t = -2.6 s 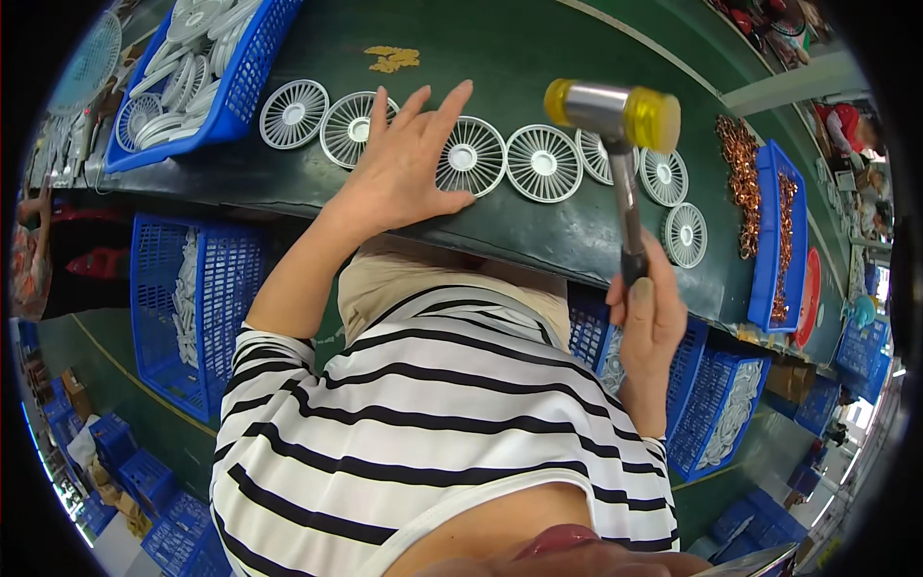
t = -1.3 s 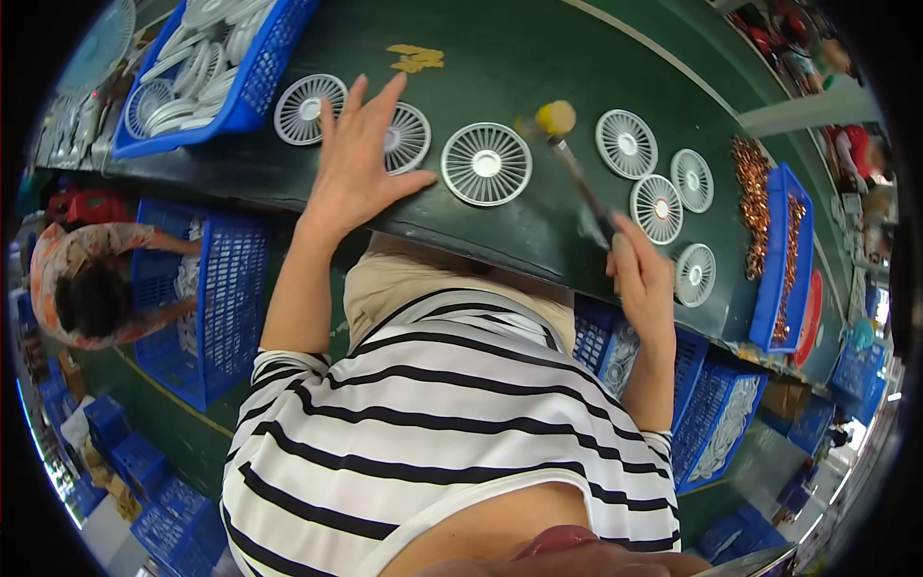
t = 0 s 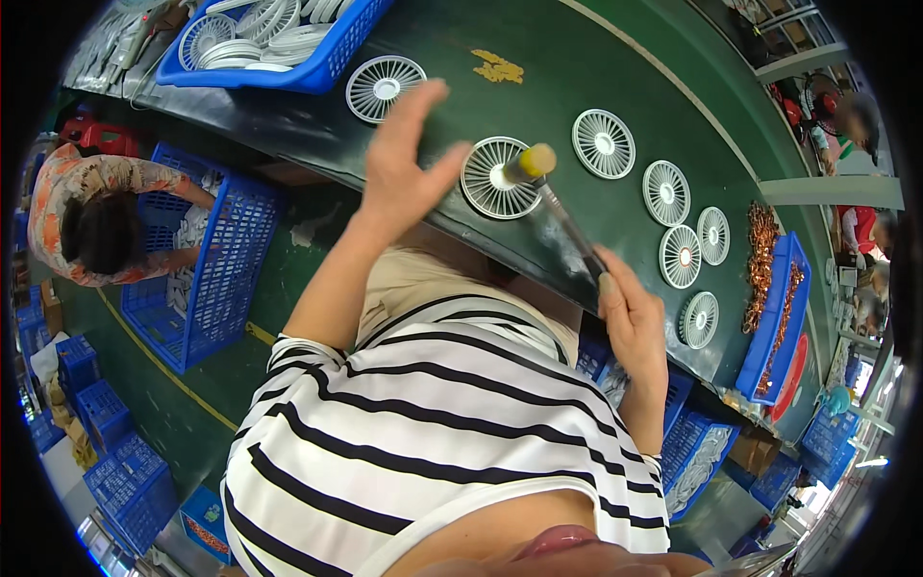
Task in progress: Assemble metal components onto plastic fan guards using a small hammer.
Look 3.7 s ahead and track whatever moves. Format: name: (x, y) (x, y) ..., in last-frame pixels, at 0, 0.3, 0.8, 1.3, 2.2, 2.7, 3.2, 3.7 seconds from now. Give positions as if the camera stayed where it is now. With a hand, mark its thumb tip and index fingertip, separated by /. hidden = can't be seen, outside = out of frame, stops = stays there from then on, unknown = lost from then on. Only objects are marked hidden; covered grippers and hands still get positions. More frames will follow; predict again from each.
small yellow-headed hammer: (565, 224) (540, 224) (528, 217) (526, 229) (691, 70) (685, 173) (690, 185) (690, 185)
white plastic fan guard: (387, 89) (398, 93) (472, 163) (465, 159) (602, 25) (569, 0) outside outside
white plastic fan guard: (502, 177) (535, 155) (561, 139) (561, 139) (600, 8) outside stops
white plastic fan guard: (679, 257) (679, 257) (679, 257) (679, 257) (704, 60) (731, 60) stops
white plastic fan guard: (698, 319) (698, 319) (698, 319) (698, 319) (729, 90) (742, 85) stops
left hand: (465, 152)/(438, 87) (431, 114)/(395, 76) (491, 201)/(448, 102) (482, 198)/(454, 110) (617, 47)/(618, 19) (590, 24)/(592, 5) (571, 25)/(585, 7) outside
right hand: (602, 282)/(598, 257) (575, 272)/(571, 250) (575, 271)/(573, 235) (566, 280)/(579, 249) (689, 101)/(706, 111) (708, 210)/(717, 218) (735, 243)/(738, 249) (739, 230)/(736, 238)

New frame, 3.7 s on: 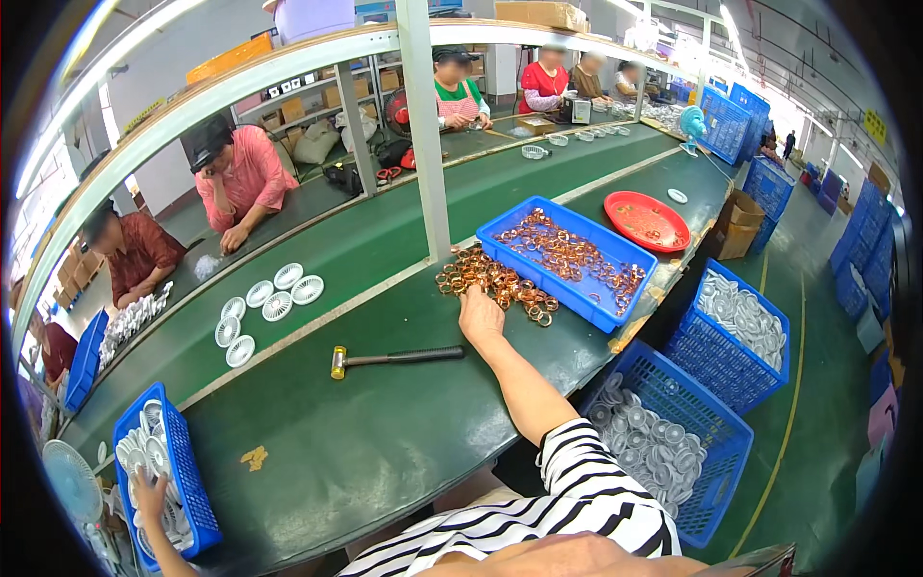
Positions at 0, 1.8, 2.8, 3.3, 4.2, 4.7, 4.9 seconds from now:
white plastic fan guard: hidden hidden (264, 452) (261, 470) (363, 464) (374, 459) (385, 487)
copper ring: hidden hidden hidden hidden (347, 483) (352, 474) (367, 481)
left hand: (163, 477)/(136, 461) (153, 479)/(134, 448) (231, 459)/(227, 454) (263, 476)/(225, 463) (307, 484)/(321, 482) (357, 491)/(337, 476) (356, 509)/(348, 474)
right hand: (465, 297)/(474, 300) (451, 298)/(456, 297) (396, 367)/(399, 364) (392, 388)/(397, 383) (353, 497)/(353, 490) (354, 481)/(356, 470) (367, 503)/(355, 490)

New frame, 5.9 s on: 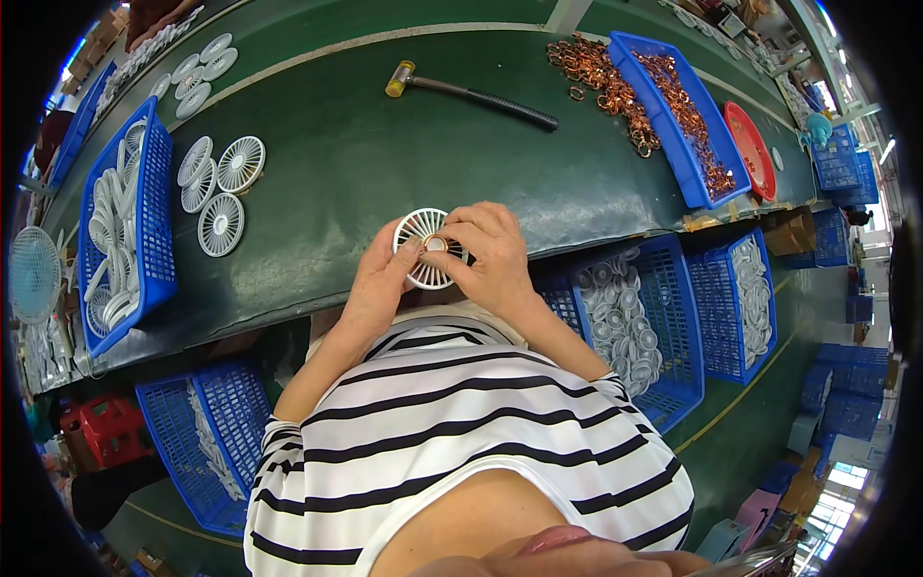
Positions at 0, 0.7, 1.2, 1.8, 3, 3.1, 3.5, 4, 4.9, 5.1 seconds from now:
white plastic fan guard: (431, 248) (451, 254) (439, 194) stops
white plastic fan guard: (221, 225) (221, 225) (221, 225) (212, 228) (409, 212) (410, 211) (423, 252) (362, 195) (374, 196) (374, 196)
white plastic fan guard: (241, 163) (241, 163) (241, 163) (241, 163) (241, 163) (241, 163) (241, 163) (241, 163) (258, 188) (270, 191)
copper ring: (436, 245) (456, 261) hidden hidden hidden hidden hidden hidden hidden hidden
copper ring: hidden hidden hidden hidden (419, 212) (421, 209) (421, 246) hidden hidden hidden
copper ring: hidden hidden hidden hidden hidden hidden hidden hidden (579, 148) (526, 163)
left hand: (415, 237)/(424, 221) (450, 264)/(450, 224) (445, 215)/(442, 175) (221, 222)/(208, 223) (405, 231)/(393, 213) (404, 230)/(392, 212) (416, 244)/(418, 208) (368, 216)/(368, 183) (270, 169)/(235, 160) (260, 176)/(255, 181)
right hand: (436, 255)/(442, 235) (466, 257)/(461, 207) (631, 149)/(638, 158) (605, 149)/(615, 154) (418, 229)/(424, 220) (415, 230)/(423, 217) (432, 256)/(411, 236) (626, 134)/(640, 142) (577, 161)/(582, 154) (527, 181)/(532, 171)

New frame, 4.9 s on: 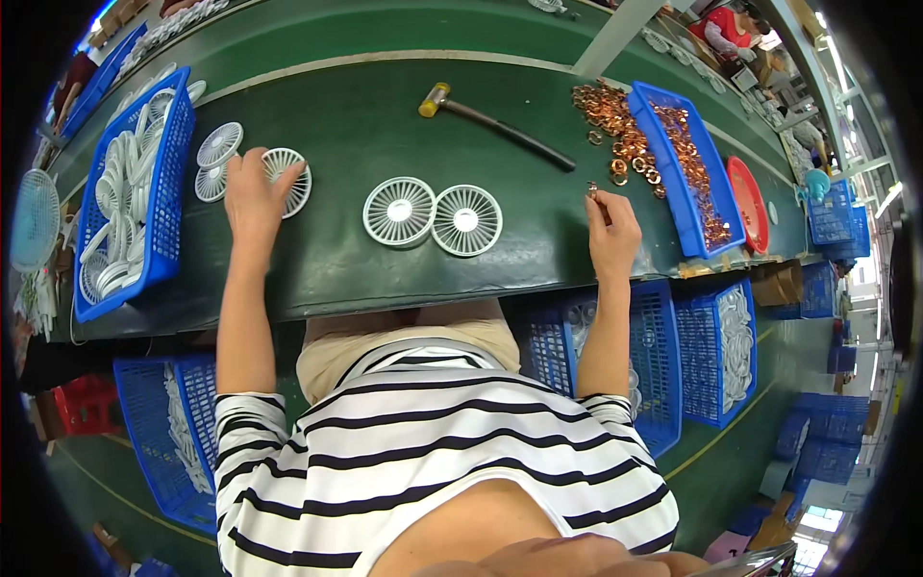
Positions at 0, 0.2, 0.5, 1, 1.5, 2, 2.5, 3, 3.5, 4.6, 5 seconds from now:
white plastic fan guard: (280, 182) (298, 187) (406, 222) (425, 226) (440, 255) (429, 238) (353, 202) stops
white plastic fan guard: (219, 144) (219, 144) (219, 144) (219, 144) (219, 144) (219, 144) (219, 144) (226, 140) (245, 154) (390, 230) (424, 228)
copper ring: (593, 190) (546, 199) (460, 226) (434, 226) (447, 259) hidden hidden hidden hidden hidden hidden
copper ring: hidden hidden hidden hidden hidden hidden hidden (609, 166) hidden (552, 199) (486, 220)
left hand: (295, 165)/(262, 149) (292, 170)/(284, 173) (367, 200)/(381, 212) (404, 232)/(410, 201) (439, 257)/(435, 214) (433, 250)/(420, 211) (347, 179)/(328, 148) (240, 136)/(210, 127) (247, 164)/(235, 150) (390, 247)/(376, 230) (404, 227)/(417, 227)
right hand: (590, 202)/(595, 196) (545, 216)/(551, 207) (448, 257)/(464, 247) (429, 234)/(444, 215) (453, 263)/(435, 232) (480, 221)/(487, 178) (618, 177)/(626, 185) (601, 173)/(613, 167) (587, 183)/(592, 188) (548, 211)/(556, 208) (484, 237)/(491, 225)

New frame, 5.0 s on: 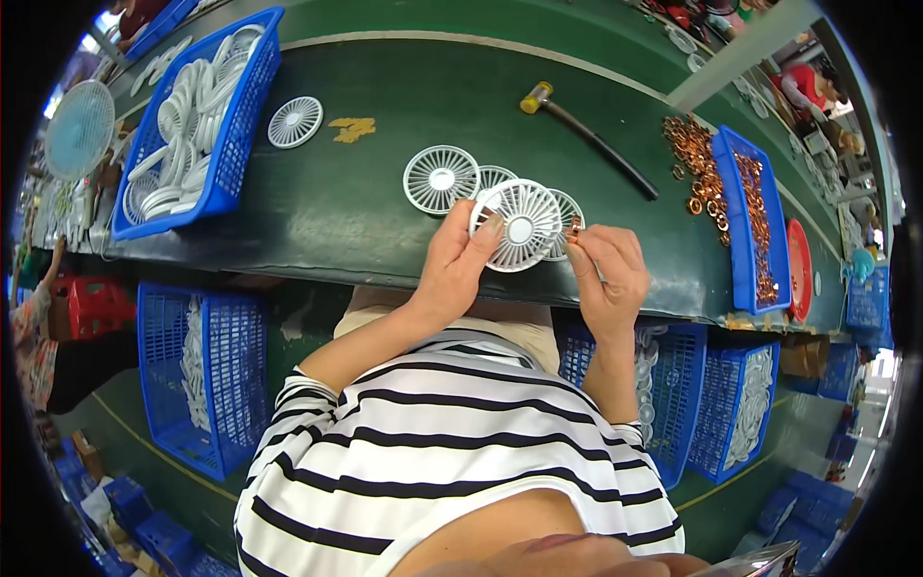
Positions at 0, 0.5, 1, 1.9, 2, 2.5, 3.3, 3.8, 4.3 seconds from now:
white plastic fan guard: (516, 225) (506, 223) (509, 267) (507, 249) (442, 209) (371, 179) (378, 185) stops
white plastic fan guard: (296, 121) (296, 121) (296, 121) (296, 121) (296, 121) (296, 121) (295, 121) (358, 152) (465, 201)
copper ring: (573, 231) (516, 221) (515, 236) (512, 263) hidden hidden hidden hidden hidden
copper ring: hidden hidden hidden hidden hidden hidden (622, 192) (559, 207) (480, 207)
left hand: (494, 218)/(503, 221) (493, 249)/(492, 217) (505, 266)/(514, 229) (498, 268)/(495, 230) (442, 228)/(431, 198) (391, 205)/(386, 176) (307, 118)/(272, 99) (338, 150)/(339, 159) (451, 201)/(452, 179)
right hand: (566, 247)/(577, 237) (509, 232)/(520, 234) (515, 276)/(507, 248) (529, 251)/(535, 217) (598, 212)/(607, 192) (684, 200)/(686, 209) (616, 201)/(622, 197) (551, 221)/(562, 215) (480, 228)/(484, 220)

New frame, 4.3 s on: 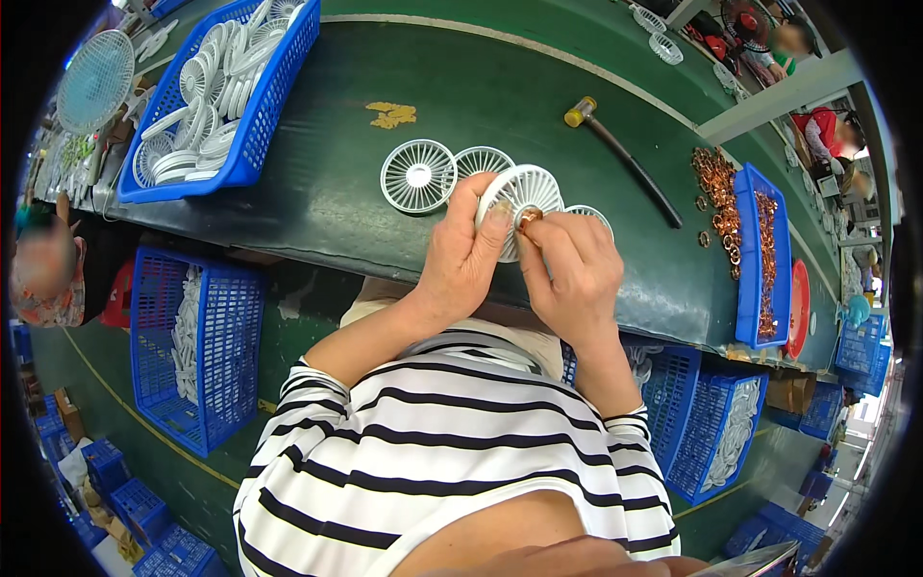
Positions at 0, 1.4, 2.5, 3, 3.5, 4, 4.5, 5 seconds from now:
white plastic fan guard: (519, 211) (505, 247) (364, 155) stops
white plastic fan guard: hidden hidden hidden (242, 111) (586, 247) (562, 237) (561, 239) (569, 299)
copper ring: hidden hidden hidden (679, 243) (607, 252) (590, 257) (568, 245) (573, 306)
left hand: (503, 208)/(502, 184) (486, 262)/(482, 222) (163, 135)/(153, 107) (217, 121)/(216, 106) (579, 284)/(597, 242) (547, 232)/(552, 218) (545, 254)/(544, 209) (567, 302)/(573, 261)
right hand: (525, 238)/(532, 232) (574, 251)/(582, 213) (705, 242)/(709, 250) (670, 252)/(678, 247) (588, 262)/(606, 259) (578, 267)/(595, 267) (557, 261)/(570, 255) (583, 306)/(573, 287)

